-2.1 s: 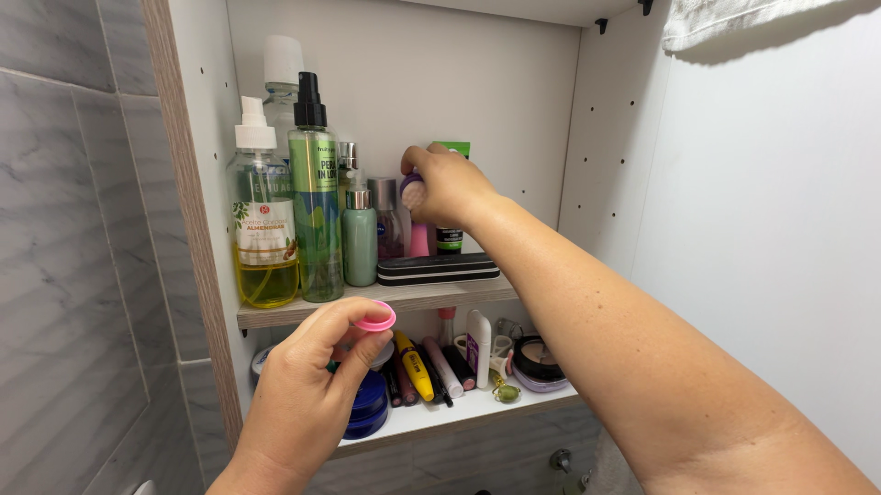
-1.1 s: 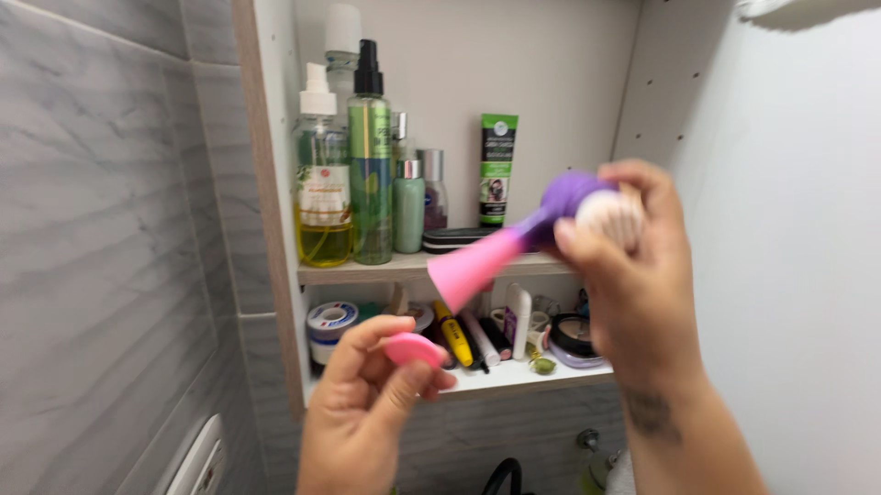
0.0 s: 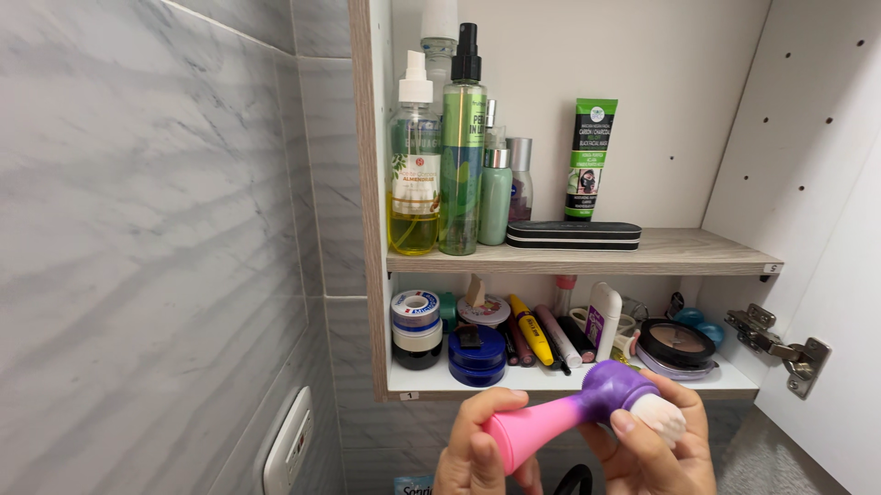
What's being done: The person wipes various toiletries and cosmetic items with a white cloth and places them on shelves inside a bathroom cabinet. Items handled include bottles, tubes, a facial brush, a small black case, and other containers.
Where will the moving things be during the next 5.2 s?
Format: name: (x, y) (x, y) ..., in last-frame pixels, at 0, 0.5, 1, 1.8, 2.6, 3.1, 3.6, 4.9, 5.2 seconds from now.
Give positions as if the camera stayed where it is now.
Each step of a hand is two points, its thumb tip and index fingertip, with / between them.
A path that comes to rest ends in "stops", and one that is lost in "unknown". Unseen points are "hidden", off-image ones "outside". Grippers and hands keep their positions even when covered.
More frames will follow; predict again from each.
pink and purple facial brush: (578, 410) (582, 397) (593, 376) (647, 79) (569, 159) (556, 177) (549, 180) stops
small round pink cap: (496, 443) (495, 437) (520, 408) (575, 143) hidden hidden hidden hidden hidden
left hand: (480, 440)/(516, 399) (483, 435)/(523, 409) (500, 415)/(523, 353) (478, 346)/(461, 298) (540, 305)/(512, 247) (531, 314)/(510, 256) (533, 318)/(513, 259) (536, 324)/(515, 267) (537, 326)/(517, 269)
right hand: (622, 415)/(646, 374) (626, 409)/(653, 360) (639, 377)/(641, 338) (634, 86)/(674, 17) (557, 150)/(563, 101) (548, 170)/(552, 121) (546, 176)/(547, 126) (543, 180)/(550, 123) (544, 171)/(545, 131)

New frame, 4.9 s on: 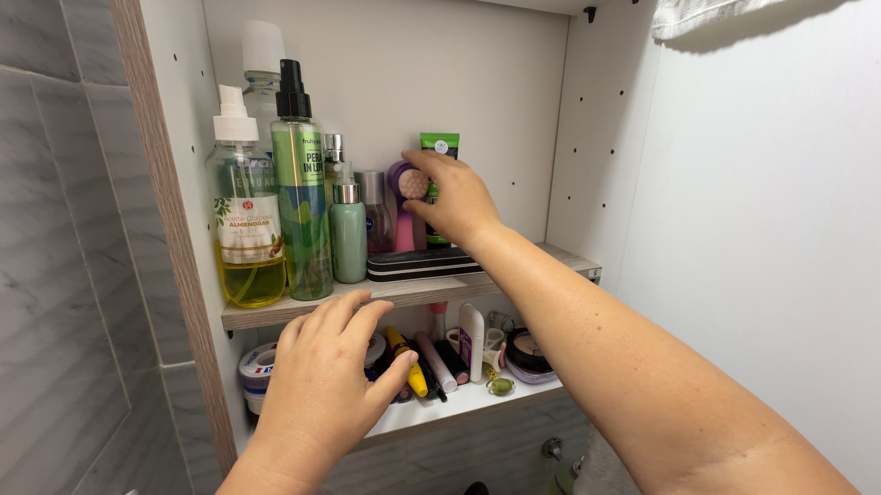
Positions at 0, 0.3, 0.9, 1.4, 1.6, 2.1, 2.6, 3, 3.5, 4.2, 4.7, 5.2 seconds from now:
small black case: hidden hidden hidden hidden hidden outside outside outside outside outside (527, 343) (539, 233)
left hand: (409, 356)/(382, 301) (410, 358)/(385, 303) (409, 360)/(384, 305) (417, 368)/(395, 325) (425, 433)/(409, 400) outside outside outside outside outside (556, 395)/(492, 308) (545, 247)/(511, 204)
right hand: (409, 208)/(406, 154) (409, 199)/(403, 162) (409, 208)/(406, 155) (488, 142)/(502, 148) (525, 304)/(544, 281) outside outside outside outside outside (576, 341)/(565, 316) (545, 235)/(553, 211)

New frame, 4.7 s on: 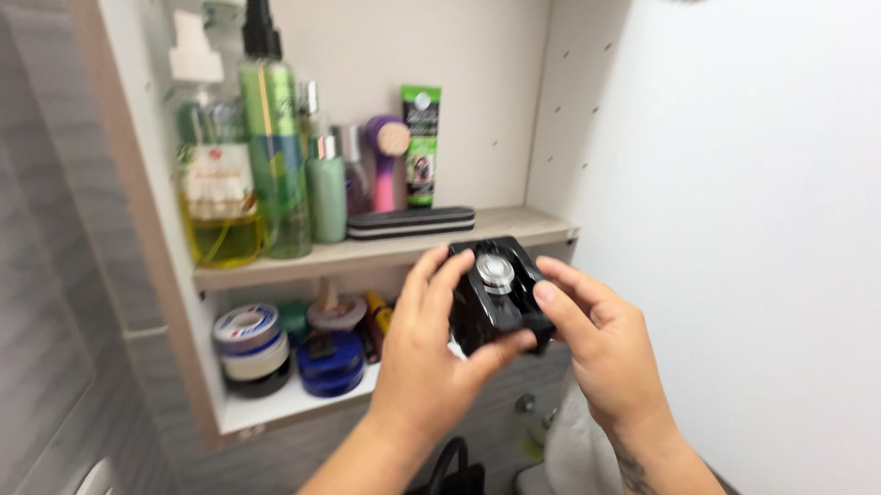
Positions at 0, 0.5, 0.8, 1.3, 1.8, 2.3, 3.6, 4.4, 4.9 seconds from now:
small black case: (497, 293) (511, 183) (510, 190) (514, 192) (511, 192) (511, 190) (518, 197) (487, 200) (483, 199)
left hand: (525, 343)/(461, 258) (517, 198)/(483, 153) (512, 207)/(490, 172) (509, 217)/(500, 180) (506, 207)/(496, 184) (519, 211)/(508, 174) (322, 255)/(306, 234) (341, 255)/(319, 227) (349, 259)/(320, 224)
right hand: (545, 291)/(535, 269) (517, 185)/(526, 162) (514, 191)/(523, 174) (523, 195)/(527, 175) (536, 200)/(524, 181) (533, 209)/(527, 182) (434, 234)/(423, 193) (482, 191)/(476, 184) (481, 192)/(480, 186)

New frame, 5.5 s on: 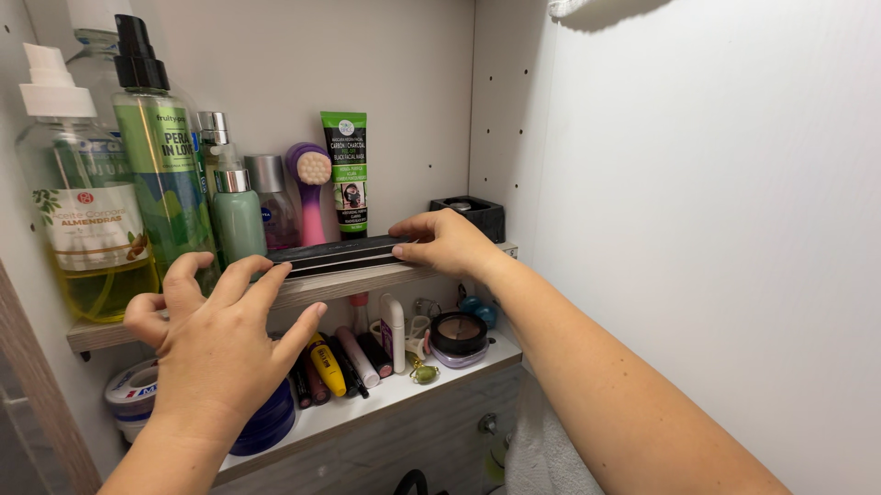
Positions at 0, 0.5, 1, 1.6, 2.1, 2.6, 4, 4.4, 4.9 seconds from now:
left hand: (314, 317)/(275, 276) (317, 320)/(277, 281) (344, 381)/(316, 336) outside outside outside outside outside outside
right hand: (397, 253)/(393, 232) (401, 251)/(397, 230) (416, 237)/(419, 209) outside outside outside outside outside outside

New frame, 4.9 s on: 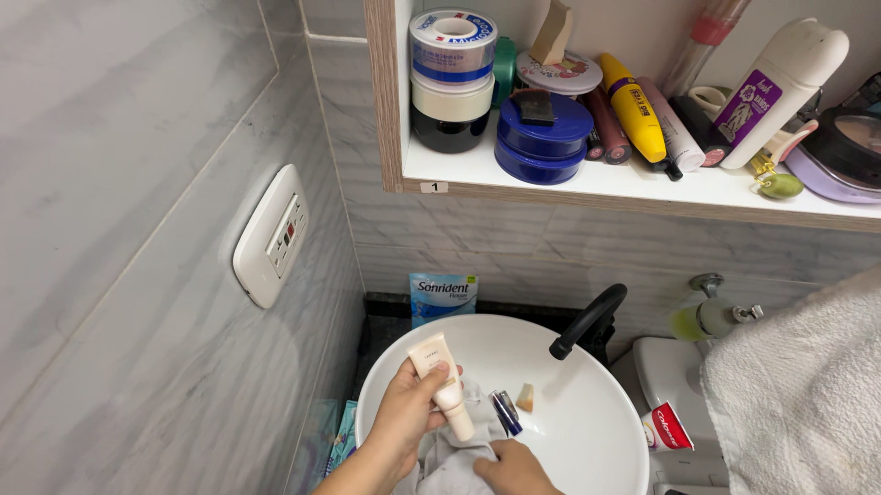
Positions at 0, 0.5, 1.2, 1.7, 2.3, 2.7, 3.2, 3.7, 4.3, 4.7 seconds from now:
beige cosmetic tube: (440, 381) (471, 363) (491, 362) (456, 368) (470, 390) (477, 415) (465, 392) (458, 382) (464, 383) (481, 386)
white wiping cloth: (456, 463) (479, 419) (500, 413) (500, 412) (492, 473) (518, 454) (528, 420) (521, 454) (525, 439) (520, 430)
left hand: (443, 365)/(447, 360) (471, 357)/(479, 360) (477, 325)/(494, 331) (437, 337)/(458, 331) (441, 342)/(482, 343) (437, 343)/(484, 355) (444, 357)/(485, 337) (465, 369)/(499, 352) (483, 370)/(496, 360) (507, 390)/(516, 371)
right hand: (478, 460)/(488, 457) (461, 417)/(456, 395) (477, 419)/(499, 368) (517, 412)/(497, 382) (501, 413)/(473, 403) (541, 392)/(498, 386) (515, 441)/(527, 389) (558, 379)/(507, 376) (541, 412)/(545, 392) (524, 406)/(531, 361)

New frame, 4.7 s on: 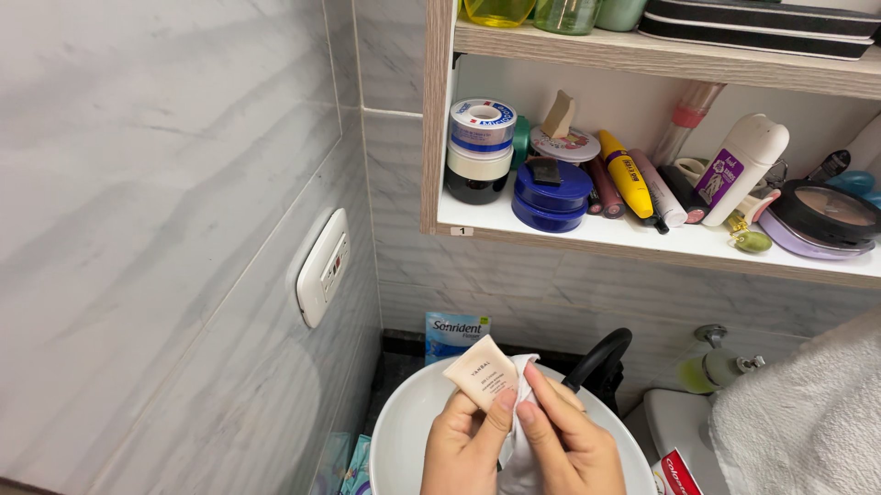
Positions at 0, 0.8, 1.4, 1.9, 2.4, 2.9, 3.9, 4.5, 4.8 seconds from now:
beige cosmetic tube: (489, 377) (534, 395) (491, 369) (466, 355) (568, 328) outside outside outside outside
white wiping cloth: (520, 430) (539, 429) (523, 436) (502, 475) hidden hidden hidden hidden hidden
left hand: (510, 392)/(518, 380) (569, 481)/(537, 367) (474, 382)/(489, 363) (463, 366)/(495, 363) (565, 348)/(593, 337) outside/(842, 115) outside outside outside
right hand: (524, 413)/(531, 375) (560, 384)/(560, 360) (575, 402)/(566, 387) (498, 435)/(490, 410) (561, 414)/(564, 361) outside outside outside outside

